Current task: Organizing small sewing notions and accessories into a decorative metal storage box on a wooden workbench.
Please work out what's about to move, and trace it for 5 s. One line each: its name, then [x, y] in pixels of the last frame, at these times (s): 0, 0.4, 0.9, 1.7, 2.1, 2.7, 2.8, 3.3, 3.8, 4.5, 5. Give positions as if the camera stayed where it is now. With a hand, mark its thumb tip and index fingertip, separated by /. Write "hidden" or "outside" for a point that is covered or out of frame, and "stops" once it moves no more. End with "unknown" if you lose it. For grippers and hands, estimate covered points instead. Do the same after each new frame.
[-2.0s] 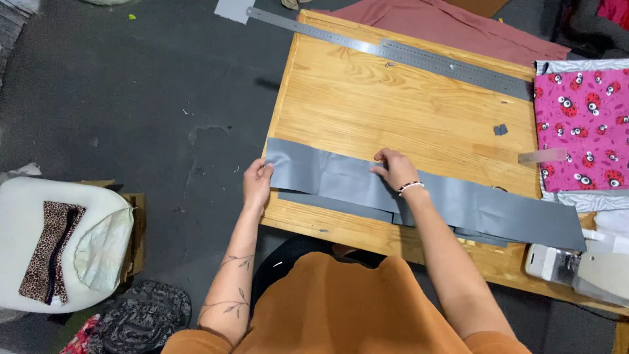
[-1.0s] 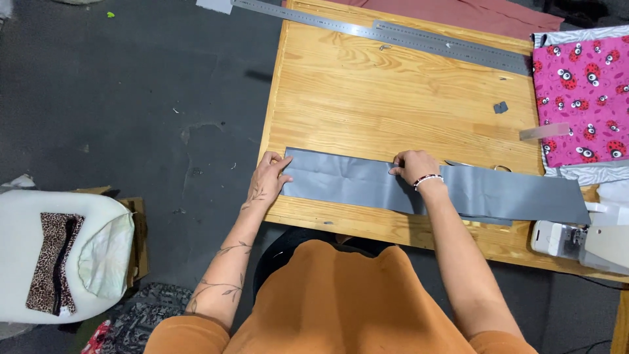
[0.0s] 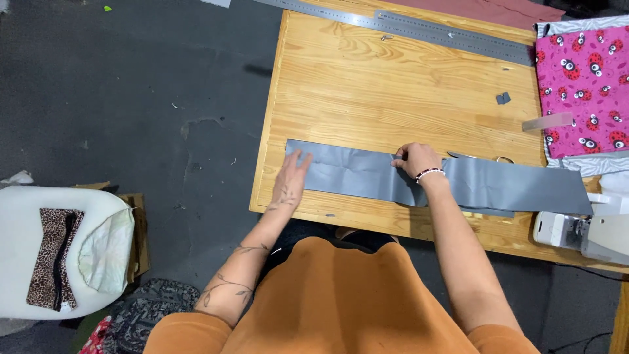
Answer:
long gray fabric strip: [437, 182] [437, 181] [436, 182] [435, 182] [436, 181] [436, 181] [437, 182] [436, 182] [432, 179] [413, 174] [401, 185]
left hand: [312, 159]/[302, 151] [330, 182]/[317, 156] [330, 182]/[318, 155] [329, 184]/[324, 158] [330, 181]/[324, 157] [334, 179]/[323, 151] [334, 179]/[323, 151] [334, 179]/[322, 150] [332, 179]/[322, 149] [329, 181]/[317, 153] [327, 182]/[316, 160]
right hand: [395, 164]/[398, 160] [395, 164]/[399, 159] [395, 165]/[399, 160] [341, 182]/[346, 157] [340, 184]/[345, 158] [338, 190]/[344, 159] [339, 190]/[344, 159] [338, 189]/[344, 160] [344, 122]/[353, 119] [294, 141]/[293, 139] [303, 140]/[294, 141]

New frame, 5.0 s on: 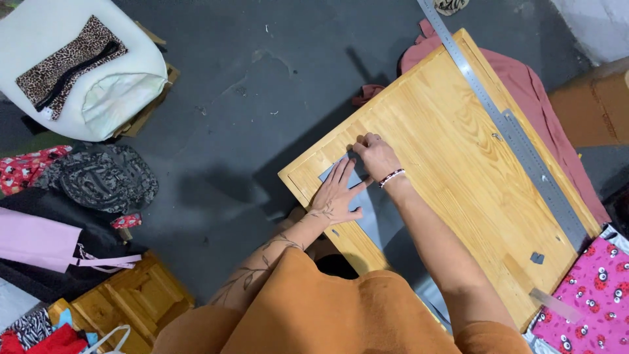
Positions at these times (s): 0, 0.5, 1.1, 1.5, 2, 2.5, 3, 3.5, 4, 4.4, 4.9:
long gray fabric strip: [413, 261] [412, 260] [411, 261] [413, 264] [442, 270] [447, 273] [428, 262] [407, 265] stops
left hand: [358, 209]/[364, 183] [353, 209]/[359, 169] [355, 208]/[358, 170] [354, 207]/[358, 170] [354, 208]/[359, 168] [353, 210]/[358, 168] [350, 208]/[349, 177] [339, 218]/[338, 184] [335, 218]/[329, 184] [333, 219]/[330, 185] [331, 221]/[330, 184]
right hand: [363, 156]/[355, 150] [356, 149]/[355, 149] [351, 151]/[351, 153] [353, 152]/[350, 147] [394, 153]/[394, 147] [412, 162]/[413, 162] [348, 154]/[349, 153] [337, 163]/[335, 164] [334, 165]/[333, 167] [331, 166]/[334, 167] [329, 167]/[332, 170]

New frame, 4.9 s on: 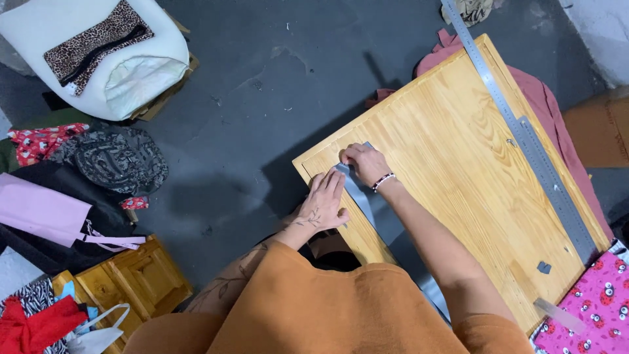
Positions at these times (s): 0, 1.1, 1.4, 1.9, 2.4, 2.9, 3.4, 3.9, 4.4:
long gray fabric strip: [411, 261] [434, 258] [444, 273] [445, 279] [445, 280] [442, 277] [444, 278] [442, 273] [473, 298]
left hand: [342, 212]/[344, 176] [342, 204]/[343, 176] [359, 214]/[356, 176] [336, 168]/[350, 171] [340, 166]/[348, 169] [347, 169]/[353, 161] [379, 193]/[385, 171] [406, 266]/[413, 247] [518, 333]/[496, 317]
right hand: [344, 160]/[347, 163] [359, 156]/[365, 156] [366, 199]/[367, 200] [365, 213]/[365, 211] [364, 215]/[365, 212] [406, 251]/[408, 247] [493, 346]/[511, 350] outside [493, 321]/[494, 314]

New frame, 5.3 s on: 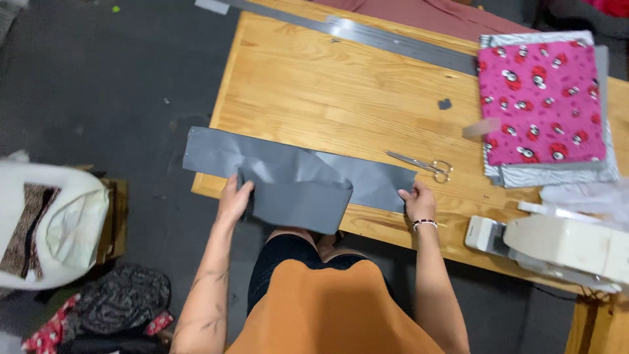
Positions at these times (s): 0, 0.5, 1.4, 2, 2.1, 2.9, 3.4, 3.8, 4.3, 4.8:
long gray fabric strip: [300, 179] [289, 173] [240, 147] [280, 146] [294, 154] [335, 158] [346, 167] [341, 158] [354, 162] [354, 169]
left hand: [255, 182]/[245, 175] [225, 159]/[219, 161] [159, 133]/[159, 135] [207, 126]/[206, 126] [211, 124]/[208, 124] [184, 129]/[170, 130] [287, 117]/[279, 107] [380, 194]/[388, 163] [371, 156]/[379, 146] [365, 162]/[370, 140]
right hand: [399, 193]/[408, 192] [382, 178]/[385, 168] [342, 110]/[346, 106] [330, 114]/[339, 112] [354, 122]/[360, 120] [493, 191]/[519, 185] [443, 194]/[455, 192] [385, 171]/[393, 164] [391, 174]/[399, 159] [392, 155]/[395, 145]

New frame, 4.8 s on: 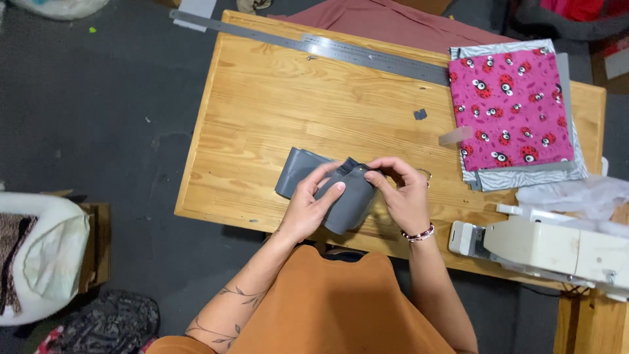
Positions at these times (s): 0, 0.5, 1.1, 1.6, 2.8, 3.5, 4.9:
long gray fabric strip: [329, 189] [338, 187] [346, 188] [358, 190] [359, 198] [360, 200] [366, 202]
silver metal scissors: [403, 176] [403, 176] [403, 176] [405, 174] [424, 216] stops
left hand: [339, 182]/[343, 160] [354, 182]/[363, 170] [367, 181]/[369, 168] [382, 188]/[378, 186] [399, 208]/[399, 195] [395, 215]/[399, 201] [401, 215]/[403, 207]
right hand: [365, 173]/[368, 163] [367, 172]/[371, 169] [375, 191]/[377, 177] [413, 174]/[418, 165] [425, 243]/[464, 235] [419, 247]/[459, 236] [410, 251]/[448, 239]

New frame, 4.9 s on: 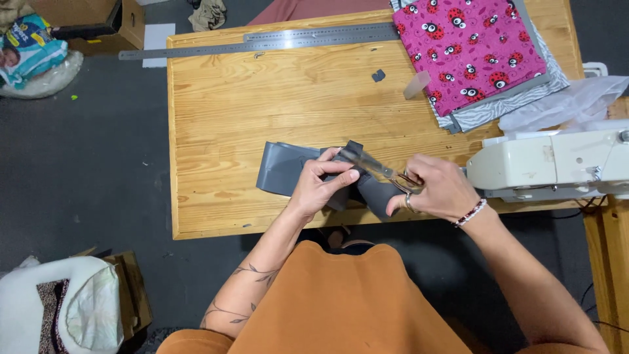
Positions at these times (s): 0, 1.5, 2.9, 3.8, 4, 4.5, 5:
long gray fabric strip: [322, 173] [321, 170] [318, 172] [317, 169] [320, 169] [338, 168] [341, 170]
silver metal scissors: [383, 172] [382, 178] [378, 176] [389, 138] [386, 136] [385, 121] [385, 121]
left hand: [358, 175]/[360, 167] [354, 176]/[353, 169] [359, 173]/[358, 167] [328, 165]/[329, 160] [336, 161]/[335, 156] [350, 159]/[354, 134] [338, 161]/[334, 140]
right hand: [383, 208]/[417, 186] [391, 209]/[422, 185] [382, 207]/[420, 194] [389, 162]/[397, 158] [387, 147]/[388, 144] [403, 165]/[404, 160] [414, 173]/[419, 162]

